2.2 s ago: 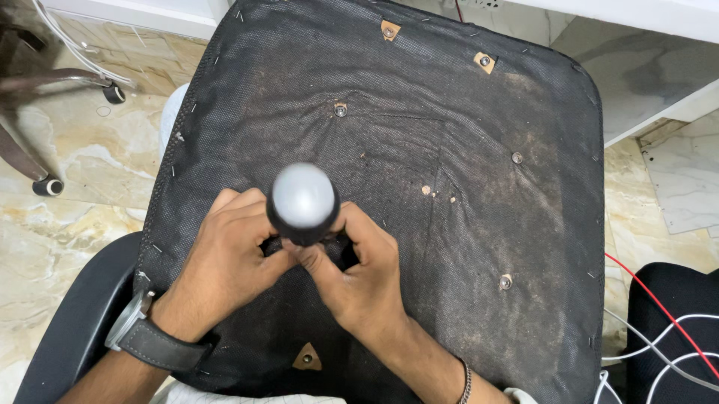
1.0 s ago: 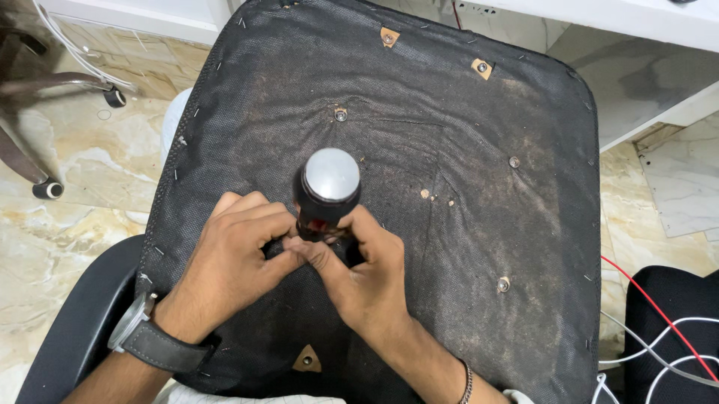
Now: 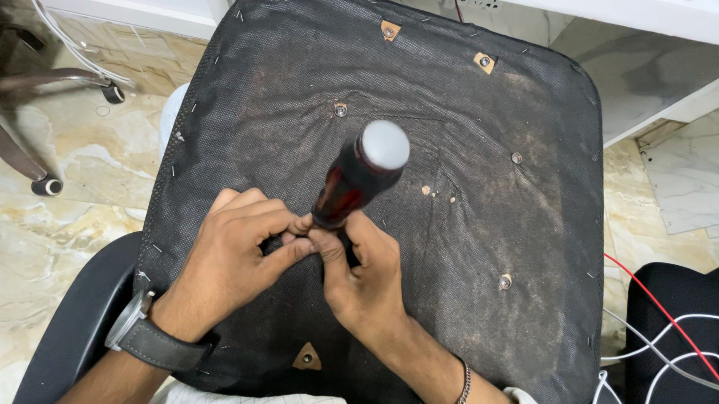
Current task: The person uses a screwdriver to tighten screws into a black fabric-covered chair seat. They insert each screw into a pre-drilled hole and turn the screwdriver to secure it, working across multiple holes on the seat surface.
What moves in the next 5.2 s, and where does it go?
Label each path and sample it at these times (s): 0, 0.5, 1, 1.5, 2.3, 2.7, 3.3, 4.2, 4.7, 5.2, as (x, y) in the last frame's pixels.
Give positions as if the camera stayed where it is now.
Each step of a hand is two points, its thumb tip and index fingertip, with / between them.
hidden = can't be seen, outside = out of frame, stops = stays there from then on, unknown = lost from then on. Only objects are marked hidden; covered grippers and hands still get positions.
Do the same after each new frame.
red and black screwdriver with silver cap: (346, 190) (350, 202) (342, 201) (304, 199) (346, 182) (347, 183) (339, 180) (330, 179) (328, 175) (323, 180)
left hand: (312, 248)/(302, 230) (311, 247)/(299, 235) (311, 245)/(296, 240) (308, 248)/(296, 234) (312, 247)/(297, 234) (312, 247)/(296, 240) (311, 246)/(293, 238) (308, 244)/(295, 238) (308, 244)/(289, 242) (310, 246)/(295, 238)
right hand: (309, 228)/(306, 226) (303, 233)/(312, 230) (301, 234)/(315, 231) (294, 238)/(308, 233) (307, 229)/(308, 229) (304, 232)/(312, 229) (301, 231)/(311, 226) (302, 231)/(318, 228) (299, 234)/(318, 228) (305, 230)/(303, 230)

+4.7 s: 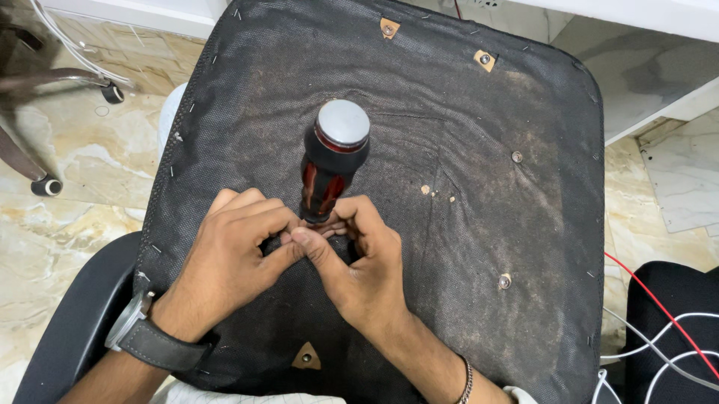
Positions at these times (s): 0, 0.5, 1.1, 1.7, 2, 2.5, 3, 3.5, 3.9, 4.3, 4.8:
red and black screwdriver with silver cap: (328, 174) (322, 179) (319, 205) (331, 165) (345, 198) (328, 186) (349, 160) (350, 188) (367, 188) (337, 186) (328, 189)
left hand: (308, 244)/(289, 242) (310, 246)/(295, 238) (306, 245)/(289, 236) (310, 245)/(296, 233) (306, 244)/(292, 240) (308, 245)/(293, 238) (313, 245)/(297, 236) (312, 244)/(302, 225) (313, 246)/(299, 235) (310, 245)/(295, 237) (307, 247)/(290, 240)
right hand: (298, 233)/(317, 227) (305, 230)/(303, 230) (296, 237)/(296, 229) (304, 230)/(305, 224) (298, 235)/(313, 230) (298, 233)/(300, 228) (316, 223)/(304, 211) (310, 233)/(301, 215) (314, 228)/(322, 222) (307, 232)/(308, 225) (307, 233)/(309, 231)

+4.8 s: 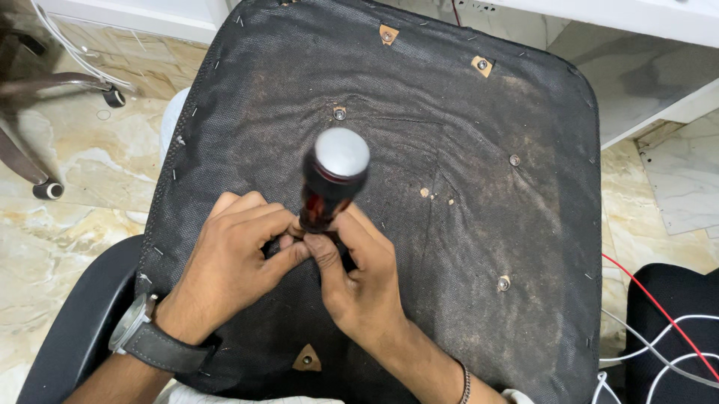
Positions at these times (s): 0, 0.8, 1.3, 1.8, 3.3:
red and black screwdriver with silver cap: (328, 193) (322, 172) (305, 175) (311, 190) (309, 160)
right hand: (307, 236)/(309, 234) (299, 235)/(311, 232) (293, 241)/(306, 229) (292, 241)/(300, 232) (296, 235)/(303, 225)

